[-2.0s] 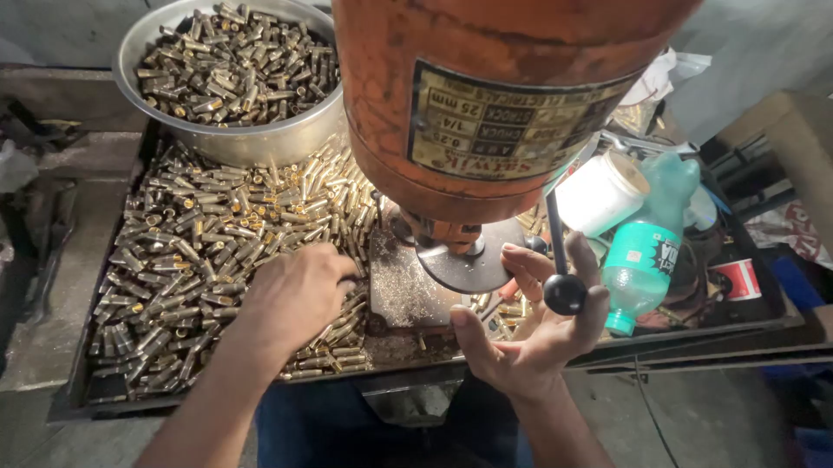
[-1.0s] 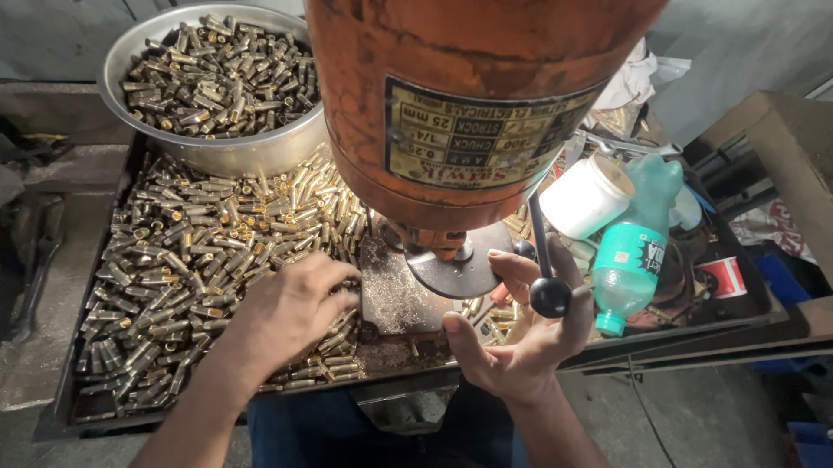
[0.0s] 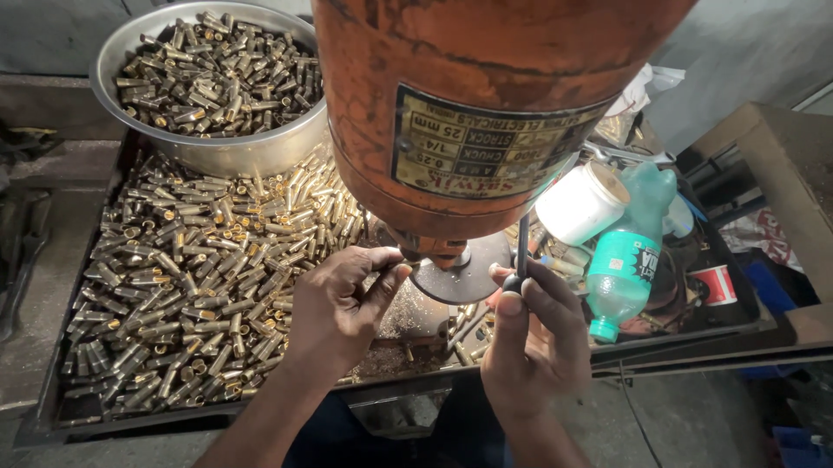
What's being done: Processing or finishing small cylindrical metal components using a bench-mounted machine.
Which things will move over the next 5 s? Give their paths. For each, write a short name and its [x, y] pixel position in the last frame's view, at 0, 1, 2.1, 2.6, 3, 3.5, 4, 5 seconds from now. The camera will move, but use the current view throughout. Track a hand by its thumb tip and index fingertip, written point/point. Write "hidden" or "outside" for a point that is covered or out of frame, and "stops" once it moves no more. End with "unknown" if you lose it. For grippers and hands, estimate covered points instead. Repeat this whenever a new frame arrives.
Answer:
black ball-knob feed lever: [518, 279] [515, 280] [552, 304] [552, 305] [559, 306] [544, 295] [513, 280] [548, 301]
small brass sleeve: hidden hidden hidden hidden [383, 261] [405, 264] [402, 263] hidden
left hand: [405, 272]/[398, 257] [405, 274]/[397, 259] [325, 293]/[323, 277] [297, 319]/[296, 322] [377, 279]/[387, 263] [406, 273]/[399, 255] [403, 274]/[397, 257] [302, 265]/[306, 263]
right hand: [508, 298]/[527, 282] [511, 301]/[539, 280] [484, 346]/[604, 297] [478, 348]/[597, 296] [491, 350]/[599, 295] [546, 316]/[559, 287] [522, 295]/[531, 275] [521, 347]/[545, 253]

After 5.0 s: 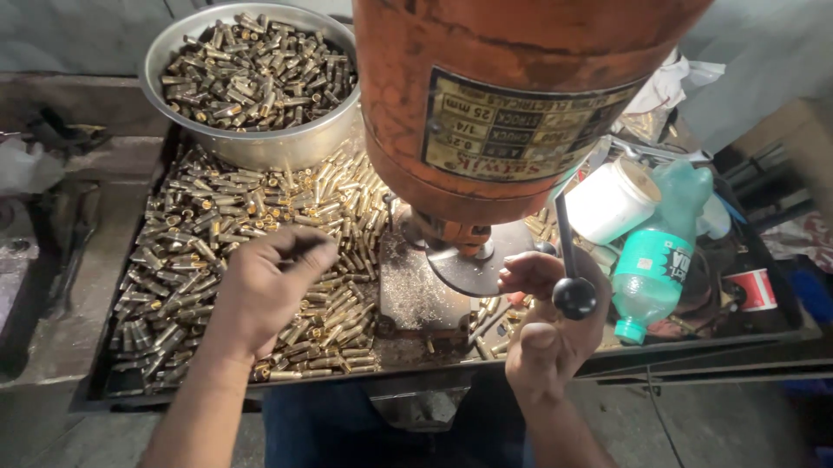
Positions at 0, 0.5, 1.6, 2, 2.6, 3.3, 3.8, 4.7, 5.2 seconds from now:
black ball-knob feed lever: [574, 292] [571, 291] [543, 278] [539, 276] [572, 292] [572, 292] [571, 295] [547, 283] [536, 272]
small brass sleeve: hidden hidden [425, 252] [424, 254] [408, 244] hidden hidden hidden hidden
small brass sleeve: hidden hidden hidden hidden hidden hidden [405, 253] [431, 255] [429, 256]
left hand: [331, 252]/[334, 251] [352, 278]/[339, 271] [426, 264]/[420, 246] [425, 265]/[419, 248] [396, 255]/[396, 239] [330, 278]/[326, 282] [398, 263]/[399, 248] [426, 264]/[419, 248] [425, 265]/[418, 250]
right hand: [545, 334]/[572, 246] [519, 341]/[609, 256] [561, 289]/[561, 237] [553, 283]/[554, 237] [621, 324]/[539, 236] [611, 324]/[564, 228] [623, 334]/[533, 238] [565, 293]/[551, 237] [549, 278]/[545, 236]

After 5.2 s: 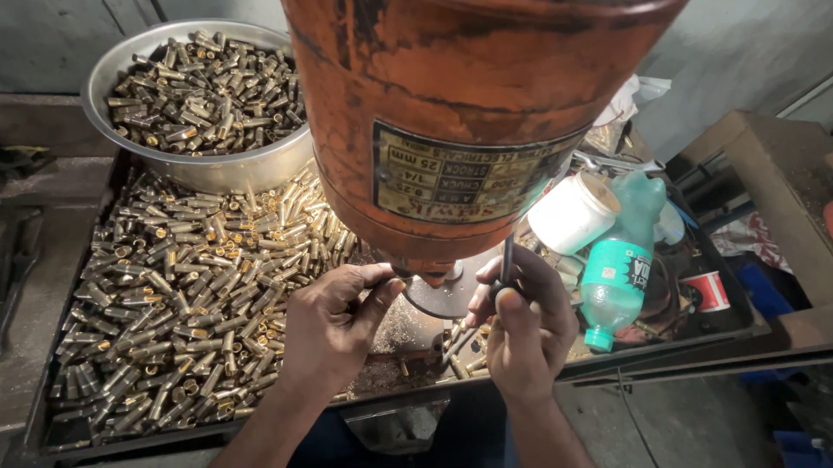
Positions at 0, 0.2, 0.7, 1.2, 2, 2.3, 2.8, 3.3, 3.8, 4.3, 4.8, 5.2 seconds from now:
black ball-knob feed lever: [504, 289] [502, 287] [541, 308] [543, 304] [552, 308] [545, 307] [547, 303] [547, 303] [548, 304] [547, 304] [516, 290] [510, 286]
small brass sleeve: hidden hidden hidden hidden hidden hidden hidden [335, 279] [384, 272] [406, 270] stops
left hand: [395, 287]/[388, 272] [397, 287]/[389, 271] [392, 281]/[390, 266] [255, 92]/[235, 70] [298, 200]/[243, 139] [297, 210]/[249, 148] [293, 293]/[276, 289] [343, 282]/[338, 272] [379, 287]/[378, 265] [403, 278]/[394, 262] stops
right hand: [516, 294]/[510, 252] [512, 294]/[509, 253] [525, 346]/[495, 268] [505, 329]/[493, 266] [562, 351]/[478, 262] [620, 338]/[479, 256] [615, 335]/[483, 258] [615, 339]/[478, 256] [617, 344]/[480, 257] [608, 338]/[482, 258] [527, 286]/[490, 252] [510, 282]/[490, 248]

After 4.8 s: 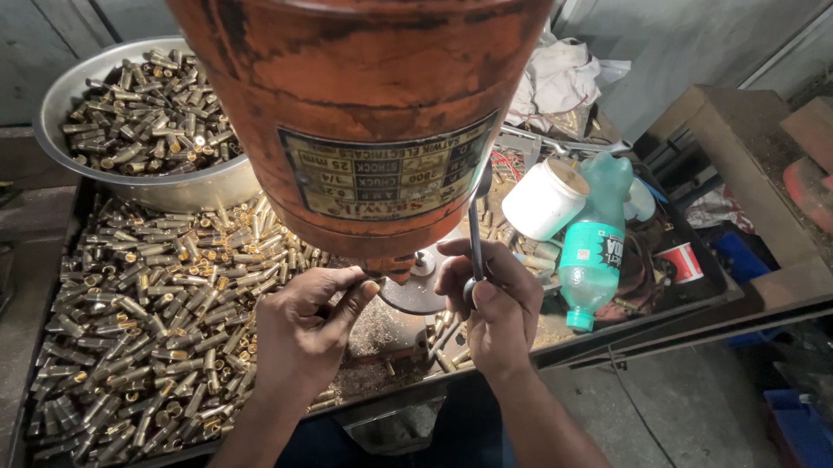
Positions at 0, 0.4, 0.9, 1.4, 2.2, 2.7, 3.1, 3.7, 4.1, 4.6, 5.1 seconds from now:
black ball-knob feed lever: [476, 286] [473, 282] [475, 286] [472, 280] [501, 298] [501, 299] [500, 298] [501, 296] [502, 298] [498, 297] [478, 285]
small brass sleeve: hidden hidden hidden hidden hidden hidden [319, 287] [359, 282] [365, 273] [368, 276] [370, 278]
left hand: [371, 286]/[359, 274] [370, 286]/[358, 276] [370, 286]/[360, 275] [370, 287]/[360, 277] [238, 277]/[240, 273] [285, 320]/[273, 323] [315, 288]/[308, 277] [345, 285]/[350, 289] [365, 288]/[359, 268] stops
right hand: [484, 281]/[451, 250] [471, 278]/[451, 246] [484, 282]/[452, 251] [477, 279]/[452, 249] [548, 333]/[453, 256] [545, 328]/[455, 257] [540, 324]/[455, 254] [546, 325]/[458, 255] [549, 329]/[454, 254] [524, 312]/[457, 249] [491, 290]/[466, 240]

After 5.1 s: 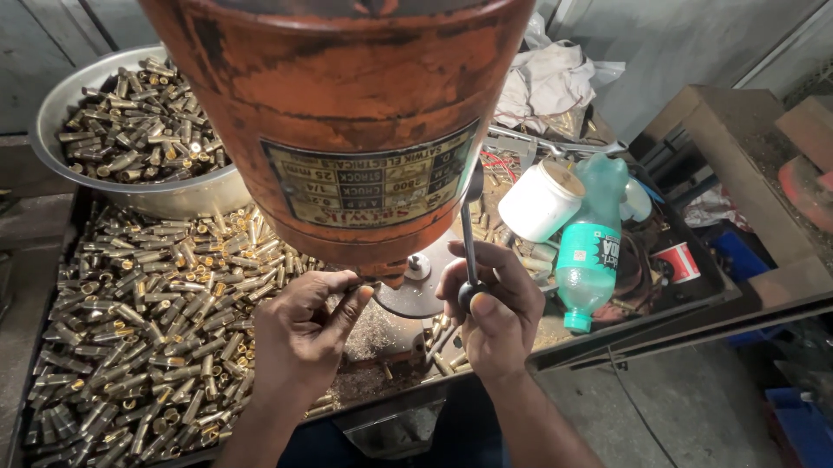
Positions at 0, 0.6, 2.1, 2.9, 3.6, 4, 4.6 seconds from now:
black ball-knob feed lever: [472, 290] [474, 291] [468, 282] [496, 303] stops
left hand: [366, 292]/[354, 279] [366, 291]/[354, 278] [365, 291]/[353, 277] [262, 329]/[249, 314] [352, 302]/[356, 293] [344, 291]/[348, 284] [351, 290]/[352, 280]
right hand: [485, 295]/[461, 244] [488, 298]/[462, 246] [476, 286]/[458, 247] [534, 335]/[452, 258] stops

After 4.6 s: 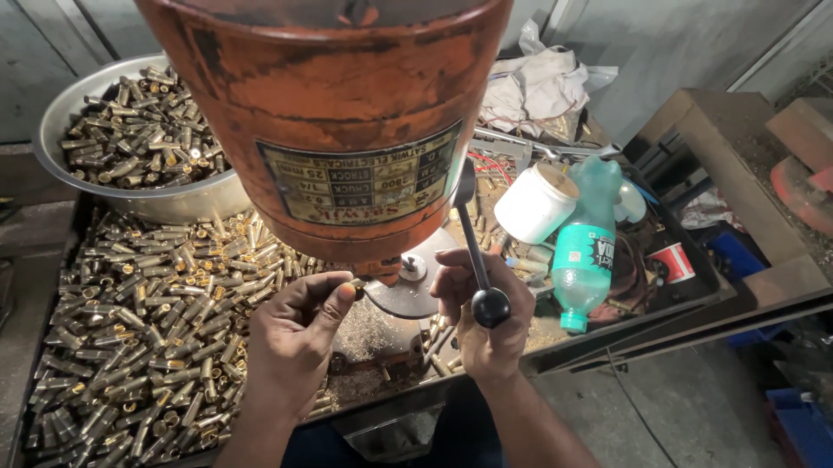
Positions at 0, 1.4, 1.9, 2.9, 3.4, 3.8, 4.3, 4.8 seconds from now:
black ball-knob feed lever: [489, 302] [482, 304] [464, 292] [490, 306] stops
small brass sleeve: hidden hidden hidden hidden hidden hidden [340, 287] [361, 288]
left hand: [348, 292]/[350, 282] [362, 294]/[350, 279] [362, 294]/[350, 279] [254, 282]/[266, 289] [246, 326]/[239, 319] [240, 335]/[224, 337] [336, 298]/[332, 284] [355, 299]/[351, 283]
right hand: [521, 331]/[448, 258] [499, 315]/[454, 255] [473, 298]/[452, 254] [531, 335]/[447, 256] [534, 338]/[444, 256] [530, 335]/[444, 258] [539, 343]/[446, 251] [517, 325]/[449, 248]

